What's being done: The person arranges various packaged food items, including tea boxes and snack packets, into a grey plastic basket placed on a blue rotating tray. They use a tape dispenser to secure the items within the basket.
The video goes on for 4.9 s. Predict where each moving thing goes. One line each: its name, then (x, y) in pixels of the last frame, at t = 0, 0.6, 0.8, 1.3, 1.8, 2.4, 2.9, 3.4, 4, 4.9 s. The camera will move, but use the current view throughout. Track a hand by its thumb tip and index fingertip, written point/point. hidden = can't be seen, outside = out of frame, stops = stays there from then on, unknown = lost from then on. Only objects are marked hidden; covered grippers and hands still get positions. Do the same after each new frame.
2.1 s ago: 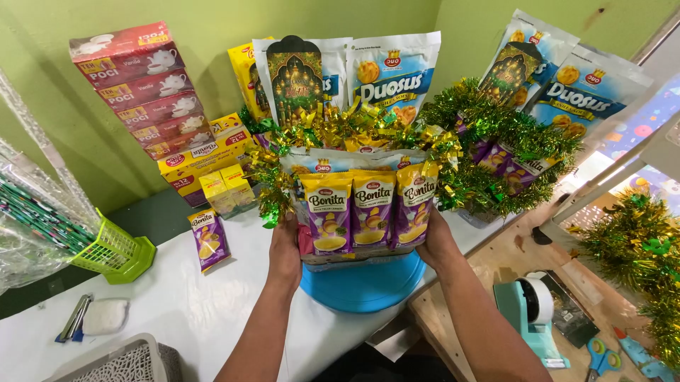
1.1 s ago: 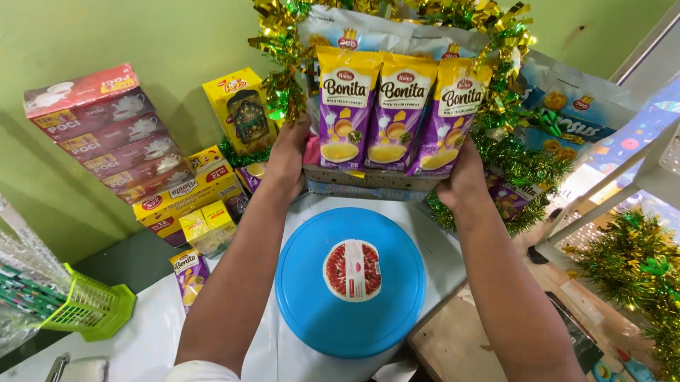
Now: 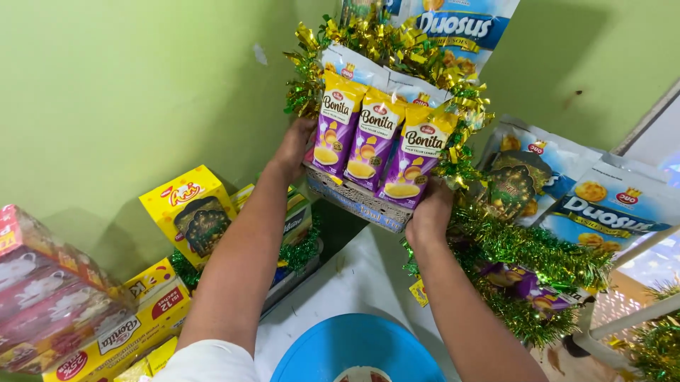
snack gift basket with gold tinsel: (382, 117) (362, 139) (358, 153) (352, 173) (356, 188) (358, 190) (359, 190) (366, 188) (360, 187) (360, 187)
blue rotating tray: (357, 359) (357, 359) (357, 359) (357, 359) (357, 359) (357, 359) (357, 359) (357, 359) outside (351, 367)
left hand: (314, 124)/(330, 125) (320, 131)/(337, 139) (320, 133)/(337, 142) (327, 144)/(342, 157) (330, 156)/(342, 172) (325, 159)/(335, 174) (317, 155)/(320, 167) (303, 136)/(300, 155) (300, 372)/(303, 327) outside
right hand: (422, 178)/(420, 172) (410, 208)/(402, 201) (400, 216)/(399, 207) (389, 248)/(387, 252) (380, 260)/(381, 261) (378, 267)/(376, 271) (384, 268)/(383, 270) (392, 260)/(389, 259) outside/(427, 341) outside

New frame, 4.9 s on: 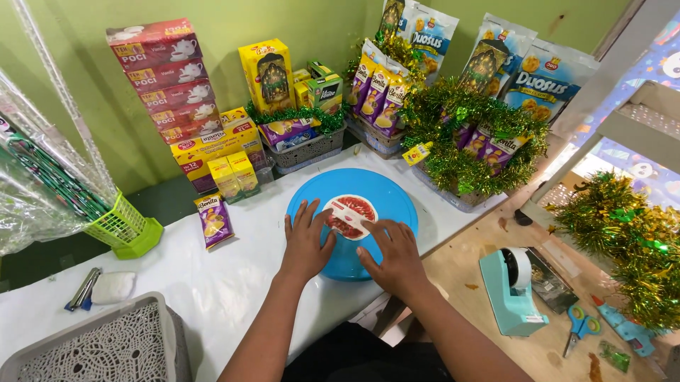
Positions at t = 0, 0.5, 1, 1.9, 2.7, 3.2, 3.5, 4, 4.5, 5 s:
grey basket with lace-pattern lid: (101, 348) (101, 348) (101, 348) (101, 348) outside (120, 353) (209, 245) (353, 181) (353, 193) (355, 193)
left hand: (332, 233)/(332, 212) (344, 226)/(339, 207) (343, 224)/(333, 205) (276, 243)/(259, 213) outside outside (148, 296)/(145, 269) (305, 192)/(295, 176) (309, 199)/(299, 184) (355, 179)/(347, 148)
right hand: (360, 249)/(362, 224) (348, 224)/(357, 207) (347, 224)/(356, 200) (355, 229)/(358, 204) (170, 332)/(184, 283) (191, 299)/(177, 291) (286, 224)/(266, 219) (420, 174)/(394, 171) (416, 189)/(395, 187) (386, 167)/(385, 148)

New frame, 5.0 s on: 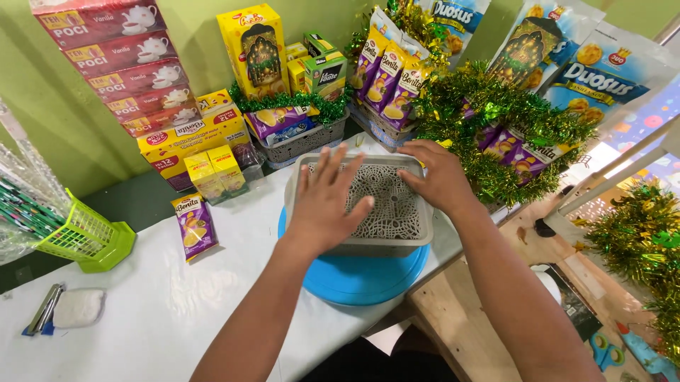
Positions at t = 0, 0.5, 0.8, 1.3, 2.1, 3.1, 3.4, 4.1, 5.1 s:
left hand: (365, 196)/(356, 155) (385, 206)/(377, 175) (383, 206)/(376, 175) (386, 208)/(380, 176) (379, 207)/(385, 179) (277, 251)/(273, 229) stops
right hand: (400, 174)/(400, 151) (395, 151)/(394, 150) (425, 160)/(424, 159) (453, 282)/(449, 272) (439, 296)/(449, 274) (424, 277)/(427, 251) (424, 273)/(426, 248) (427, 265)/(433, 236) (422, 276)/(423, 250)

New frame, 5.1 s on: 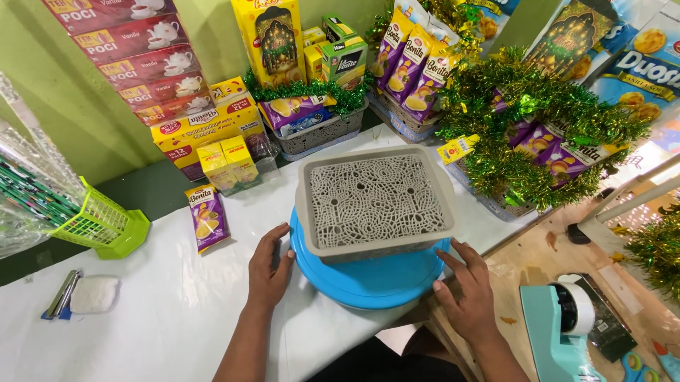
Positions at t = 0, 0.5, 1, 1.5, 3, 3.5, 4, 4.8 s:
yellow Mixagrip box: (239, 161) (239, 161) (239, 161) (239, 159) (235, 258) (230, 255) (241, 255) (318, 176)
yellow Mixagrip box in clear wrap: (217, 168) (217, 168) (217, 168) hidden (216, 272) (214, 273) (213, 275) (211, 278)
left hand: (289, 251)/(286, 228) (293, 251)/(289, 228) (271, 239)/(257, 217) (240, 177)/(221, 138) (235, 291)/(227, 246) (233, 290)/(225, 245) (232, 292)/(224, 244) (228, 296)/(223, 245)
right hand: (437, 281)/(440, 253) (432, 284)/(435, 260) (445, 280)/(448, 257) (449, 276)/(453, 257) (220, 276)/(234, 241) (213, 267)/(232, 241) (229, 272)/(242, 238) (350, 175)/(348, 155)

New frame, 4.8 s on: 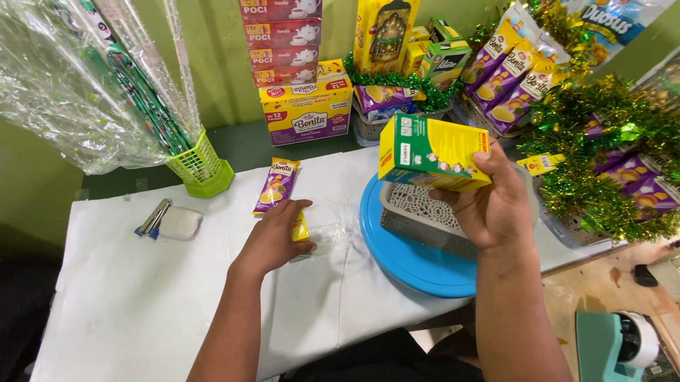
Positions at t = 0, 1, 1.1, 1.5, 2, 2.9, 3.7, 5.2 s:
blue rotating tray: (425, 260) (425, 260) (425, 260) (425, 260) (425, 260) (439, 263) (432, 262) (438, 266)
yellow Mixagrip box: (436, 153) (562, 167) (556, 163) (490, 145) (459, 136) (571, 194) stops
left hand: (308, 249)/(311, 204) (489, 196)/(477, 150) (490, 183)/(475, 138) (407, 154)/(409, 121) (413, 165)/(412, 134) (372, 195)/(374, 177) (371, 215)/(371, 192) (370, 217)/(369, 192)
right hand: (476, 155)/(467, 140) (523, 187)/(542, 147) (507, 175)/(534, 138) (464, 152)/(486, 119) (439, 146)/(457, 117) (515, 245)/(515, 226) (524, 256)/(520, 251) (521, 253)/(528, 240)

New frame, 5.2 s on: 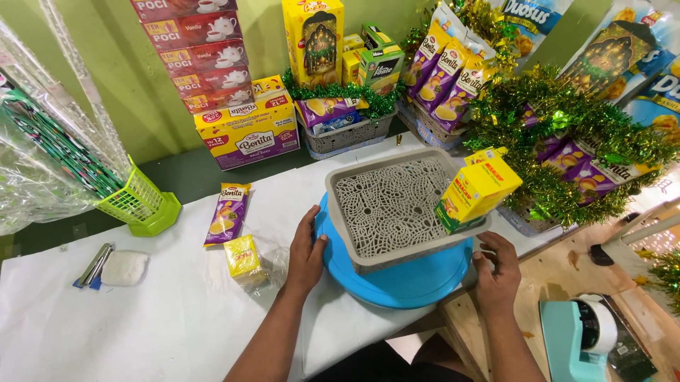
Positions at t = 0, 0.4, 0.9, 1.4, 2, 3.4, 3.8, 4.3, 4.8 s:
right hand: (476, 249)/(482, 235) (482, 253)/(475, 241) (476, 256)/(477, 240) (458, 259)/(455, 256) (488, 265)/(480, 254) (484, 258)/(481, 245) (485, 255)/(487, 236) stops

